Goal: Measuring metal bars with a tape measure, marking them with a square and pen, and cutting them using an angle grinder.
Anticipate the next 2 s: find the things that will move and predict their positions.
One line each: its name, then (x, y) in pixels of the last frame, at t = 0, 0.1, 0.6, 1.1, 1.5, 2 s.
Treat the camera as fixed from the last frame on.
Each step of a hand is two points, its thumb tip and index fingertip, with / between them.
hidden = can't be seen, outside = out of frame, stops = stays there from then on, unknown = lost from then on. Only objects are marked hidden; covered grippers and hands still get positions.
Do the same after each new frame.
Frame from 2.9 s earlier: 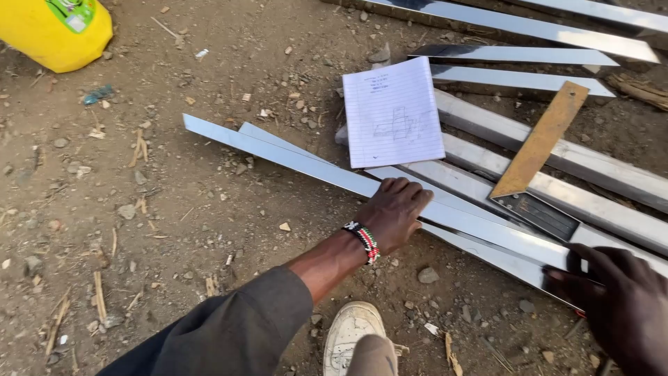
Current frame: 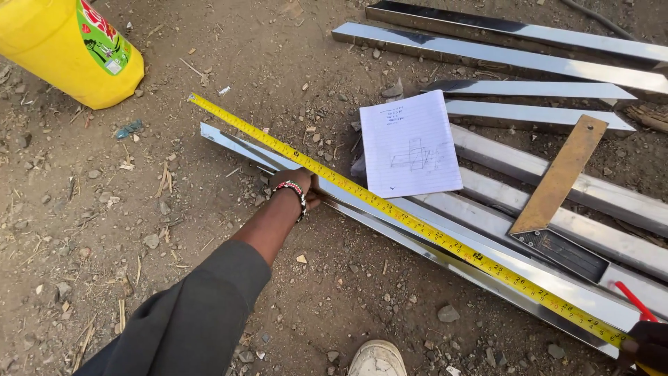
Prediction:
yellow tape measure: hidden hidden (415, 221) (413, 231) (430, 246) (461, 263)
medium-length polished steel tube: (412, 232) (412, 234) (410, 237) (414, 243) (424, 253) (444, 266)
left hand: (311, 169)/(316, 184) (313, 171)/(319, 181) (315, 195)/(320, 187) (310, 189)/(317, 186) (313, 190)/(312, 195) (316, 195)/(316, 194)

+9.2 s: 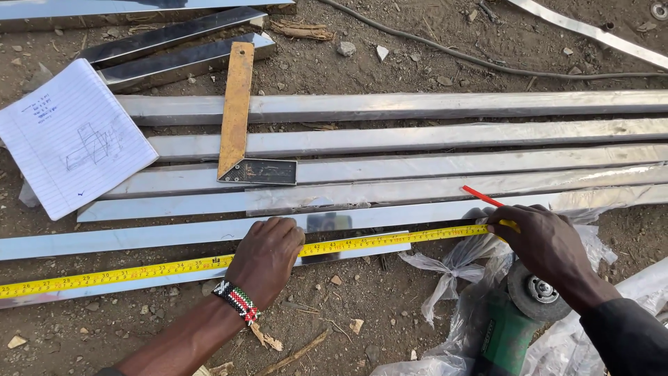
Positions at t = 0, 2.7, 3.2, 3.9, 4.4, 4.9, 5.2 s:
yellow tape measure: (313, 249) (155, 272) (156, 274) (229, 264) (229, 264) (229, 269) (223, 273)
left hand: (294, 247)/(300, 242) (278, 262)/(289, 250) (276, 263)/(289, 251) (272, 263)/(295, 250) (275, 259)/(296, 249) (271, 265)/(295, 255) (275, 268)/(295, 256)

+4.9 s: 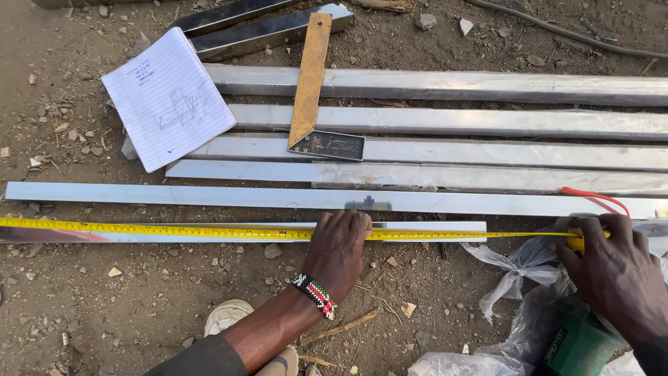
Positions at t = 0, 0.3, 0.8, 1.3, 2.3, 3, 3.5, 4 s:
yellow tape measure: (297, 235) (292, 239) (283, 302) (259, 309) stops
medium-length polished steel tube: (214, 235) (214, 235) (214, 235) (177, 235) (154, 237) outside outside outside
long polished steel tube: (428, 203) (428, 203) (428, 203) (428, 203) (428, 203) (428, 203) (428, 203) (387, 223)
left hand: (341, 236)/(365, 229) (345, 240)/(367, 230) (345, 288)/(367, 285) (229, 232)/(233, 242) (191, 209)/(192, 212) (184, 113)/(188, 112) (172, 147)/(177, 145) (255, 212)/(254, 182)
right hand: (556, 251)/(581, 228) (565, 254)/(592, 234) (481, 246)/(475, 233) (396, 246)/(386, 235) (426, 267)/(431, 237) (406, 31)/(441, 27) outside (419, 182)/(414, 183)

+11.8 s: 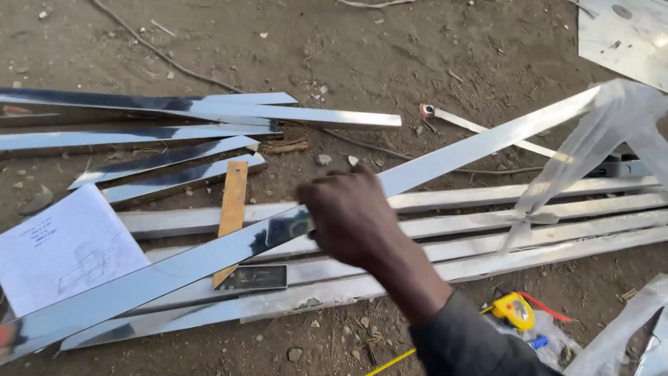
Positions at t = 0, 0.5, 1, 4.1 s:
long polished steel tube: (324, 212) (404, 235) (477, 255) outside
clear plastic wrapping: (595, 131) (553, 148) (500, 169) hidden
right hand: (320, 223)/(306, 211) (175, 367)/(165, 337) (576, 211)/(560, 204) unknown

